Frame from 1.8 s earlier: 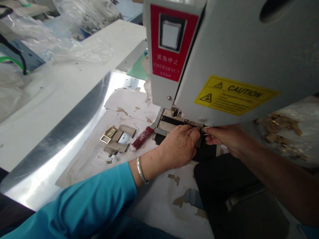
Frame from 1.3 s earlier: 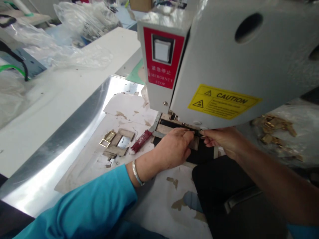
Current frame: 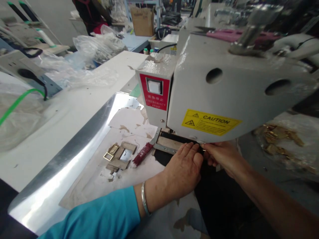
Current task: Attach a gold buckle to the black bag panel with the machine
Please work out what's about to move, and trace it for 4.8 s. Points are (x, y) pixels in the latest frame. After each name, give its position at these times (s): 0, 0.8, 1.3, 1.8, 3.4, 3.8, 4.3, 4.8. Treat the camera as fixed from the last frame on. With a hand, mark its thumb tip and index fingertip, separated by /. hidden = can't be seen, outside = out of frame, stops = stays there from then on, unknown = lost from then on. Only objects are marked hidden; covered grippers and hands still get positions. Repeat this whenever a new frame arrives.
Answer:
black bag panel with gold buckle: (182, 151) (182, 154) (199, 158) hidden hidden (177, 160) stops
red-handled knife: (143, 153) (143, 153) (143, 153) (143, 153) (143, 153) (143, 146) (130, 130) (127, 132)
left hand: (200, 169)/(201, 155) (204, 172)/(202, 155) (193, 167)/(203, 154) outside outside (136, 155)/(143, 145) (126, 133)/(130, 127) (130, 95)/(129, 63)
right hand: (202, 144)/(203, 151) (208, 154)/(200, 147) (205, 157)/(198, 147) unknown

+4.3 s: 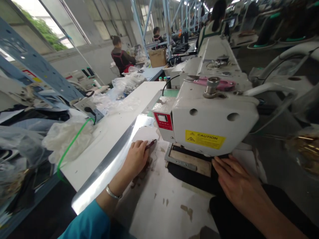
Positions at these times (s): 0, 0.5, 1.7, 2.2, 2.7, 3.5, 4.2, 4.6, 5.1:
black bag panel with gold buckle: (194, 176) (194, 176) (193, 175) (189, 174) (187, 168) (191, 170) (191, 171) (192, 172) (199, 175)
red-handled knife: (150, 145) (158, 148) stops
left hand: (147, 148)/(149, 143) (149, 123)/(149, 105) (163, 121)/(164, 103) (164, 121)/(163, 103) (164, 120)/(164, 104) (164, 121)/(163, 104) (164, 122)/(163, 103) (163, 122)/(163, 104) (166, 118)/(162, 104)
right hand: (220, 173)/(212, 163) (221, 173)/(212, 163) (220, 172)/(212, 162) (214, 170)/(207, 160) (211, 164)/(203, 157) (217, 166)/(208, 158) (217, 167)/(208, 159) (218, 167)/(208, 159) (226, 169)/(218, 161)

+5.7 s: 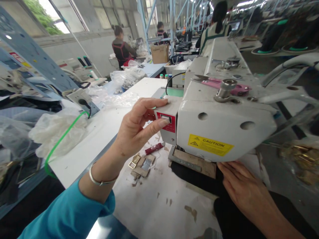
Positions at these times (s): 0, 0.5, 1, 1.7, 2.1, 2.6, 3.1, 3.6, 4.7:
black bag panel with gold buckle: (196, 178) (195, 177) (195, 177) (204, 180) (208, 179) (195, 215) (196, 214) (196, 210) (195, 227)
left hand: (168, 124)/(167, 104) (169, 120)/(167, 104) (147, 142)/(150, 144) (182, 180)/(180, 184) (187, 189)/(186, 189) outside outside outside outside/(190, 238)
right hand: (225, 175)/(217, 164) (225, 175)/(217, 163) (225, 175)/(218, 163) (253, 210)/(243, 194) outside/(266, 234) outside/(219, 230) outside/(221, 221) (212, 231)/(203, 207) (224, 220)/(207, 193)

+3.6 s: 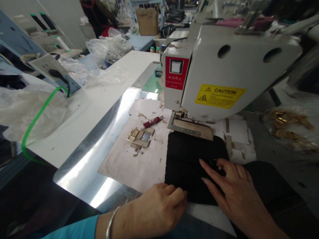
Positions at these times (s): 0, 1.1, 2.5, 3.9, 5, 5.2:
black bag panel with gold buckle: (195, 166) (194, 179) (200, 182) (203, 186) (206, 185) (208, 187)
left hand: (184, 206)/(182, 205) (189, 214)/(191, 187) (186, 166)/(194, 160) (191, 174)/(198, 166) (198, 166)/(198, 169) (203, 168)/(198, 164)
right hand: (208, 179)/(201, 164) (218, 170)/(204, 153) (211, 170)/(206, 154) (213, 168)/(203, 155) (212, 166)/(207, 167) (216, 166)/(212, 160)

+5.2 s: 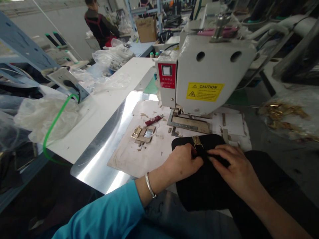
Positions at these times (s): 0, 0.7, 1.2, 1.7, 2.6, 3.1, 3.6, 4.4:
black bag panel with gold buckle: (205, 174) (221, 173) (222, 177) (219, 180) (223, 179) (219, 179) stops
left hand: (200, 158)/(196, 155) (213, 176)/(199, 157) (205, 171)/(196, 162) (204, 172)/(195, 163) (198, 167)/(199, 167) (191, 164)/(196, 165) (191, 166)/(197, 164) (184, 163)/(187, 162)
right hand: (212, 155)/(209, 150) (220, 156)/(220, 151) (221, 163)/(219, 156) (207, 172)/(213, 152) (208, 168)/(210, 155) (198, 163)/(202, 154) (195, 164)/(200, 155) (199, 164)/(203, 155)

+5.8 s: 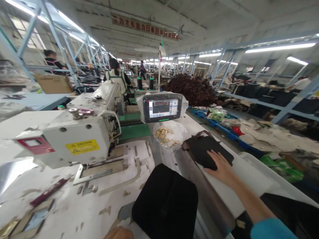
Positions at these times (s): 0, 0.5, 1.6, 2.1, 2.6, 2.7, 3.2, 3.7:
black bag panel with strap: (167, 202) (168, 210) outside outside outside outside outside outside
red-handled knife: (49, 193) (49, 193) (55, 184) hidden hidden hidden hidden outside
right hand: (205, 167)/(207, 155) (206, 161)/(206, 154) outside outside outside outside outside outside

